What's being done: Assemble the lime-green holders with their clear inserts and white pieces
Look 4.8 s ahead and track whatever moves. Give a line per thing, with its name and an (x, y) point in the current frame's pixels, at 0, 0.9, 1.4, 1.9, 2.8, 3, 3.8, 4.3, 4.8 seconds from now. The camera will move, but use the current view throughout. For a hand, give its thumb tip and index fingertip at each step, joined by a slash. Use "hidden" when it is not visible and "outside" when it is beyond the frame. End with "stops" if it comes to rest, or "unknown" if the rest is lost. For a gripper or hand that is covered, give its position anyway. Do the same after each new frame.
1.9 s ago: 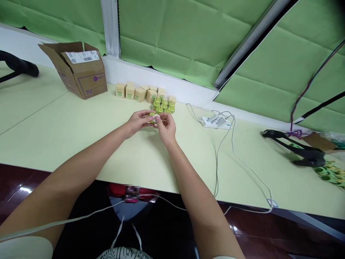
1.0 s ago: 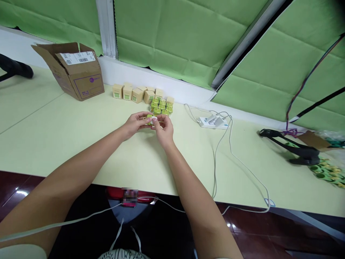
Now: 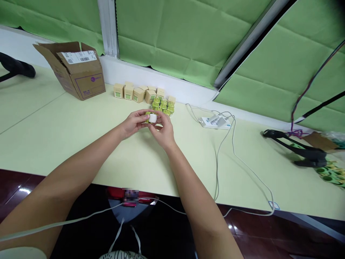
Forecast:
lime-green holder: (150, 117) (139, 108) (143, 115) (150, 120) (149, 125) (150, 127) (152, 125) (157, 120) (157, 117)
clear plastic insert: hidden (142, 121) (142, 121) (150, 126) (149, 131) (149, 133) hidden hidden hidden
left hand: (151, 116)/(155, 113) (144, 112)/(139, 104) (145, 122)/(145, 110) (153, 126)/(151, 113) (150, 132)/(152, 122) (151, 130)/(152, 125) (152, 127)/(150, 123) (150, 126)/(149, 124) (150, 128)/(150, 126)
right hand: (148, 124)/(153, 112) (152, 124)/(154, 116) (148, 128)/(150, 120) (144, 131)/(149, 121) (147, 135)/(148, 120) (146, 135)/(148, 121) (149, 129)/(151, 124) (157, 126)/(153, 125) (151, 128)/(150, 120)

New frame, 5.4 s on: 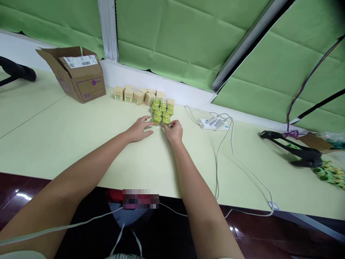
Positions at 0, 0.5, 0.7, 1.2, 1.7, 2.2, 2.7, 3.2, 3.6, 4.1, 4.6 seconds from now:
left hand: (153, 132)/(155, 125) (156, 133)/(158, 125) (156, 133)/(157, 125) (140, 122)/(146, 121) (139, 127)/(146, 128) (141, 128)/(146, 131) (147, 123)/(145, 123) (146, 121)/(135, 125) (146, 116)/(140, 106) (146, 116)/(133, 120) (146, 123)/(136, 126)
right hand: (164, 125)/(170, 125) (164, 126)/(170, 125) (165, 125)/(171, 124) (171, 124)/(166, 122) (156, 125)/(152, 126) (156, 126)/(152, 126) (156, 125)/(154, 127) (165, 130)/(172, 130) (168, 124)/(172, 123) (165, 123)/(171, 118) (168, 119)/(167, 117)

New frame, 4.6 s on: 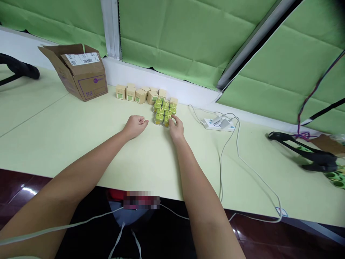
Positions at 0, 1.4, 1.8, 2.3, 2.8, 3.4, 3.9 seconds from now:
lime-green holder: (168, 119) (164, 124) (164, 122) (159, 122) (159, 122) hidden hidden
clear plastic insert: (167, 124) (148, 125) (147, 123) hidden hidden hidden hidden
small white piece: hidden (159, 125) (159, 123) (155, 122) (153, 124) stops
left hand: (147, 122)/(138, 125) (155, 132)/(151, 119) (150, 123)/(150, 112) (157, 124)/(156, 118) (155, 126)/(161, 119) stops
right hand: (170, 118)/(170, 116) (166, 118)/(167, 122) (165, 121)/(165, 121) (160, 121)/(162, 117) (155, 119)/(156, 116) (153, 120)/(152, 119) (153, 121)/(152, 120)

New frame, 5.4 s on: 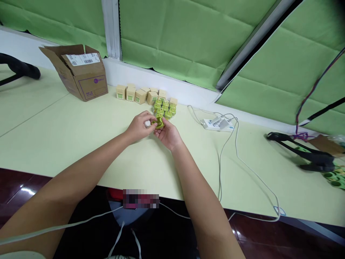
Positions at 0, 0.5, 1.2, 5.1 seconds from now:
lime-green holder: (160, 124) (158, 126) (155, 123) (152, 116)
left hand: (156, 124)/(157, 123) (154, 127)/(154, 130) (154, 124)/(153, 125) (150, 119)/(149, 119)

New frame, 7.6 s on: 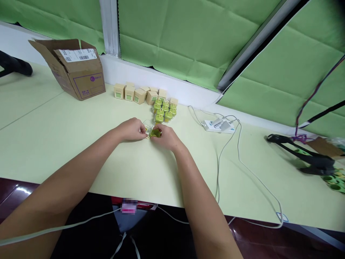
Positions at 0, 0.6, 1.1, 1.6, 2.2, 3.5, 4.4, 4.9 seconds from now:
left hand: (145, 136)/(143, 138) (139, 136)/(140, 131) (142, 127)/(140, 126) (144, 133)/(139, 130) (143, 132)/(140, 127) (144, 132)/(139, 127) (144, 133)/(140, 127) (145, 134)/(142, 129)
right hand: (153, 137)/(153, 132) (154, 131)/(155, 130) (155, 130)/(155, 130) (157, 128)/(155, 129) (157, 128)/(155, 129) (155, 130)/(152, 133) (155, 129)/(152, 132) (157, 126)/(154, 128)

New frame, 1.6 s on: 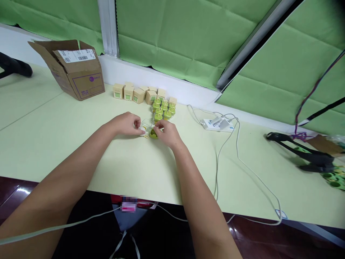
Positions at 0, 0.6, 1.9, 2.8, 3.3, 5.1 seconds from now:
right hand: (156, 127)/(154, 128) (156, 127)/(154, 128) (153, 129)/(151, 132) (154, 128)/(151, 131) (155, 125)/(153, 127) (131, 203)/(132, 198)

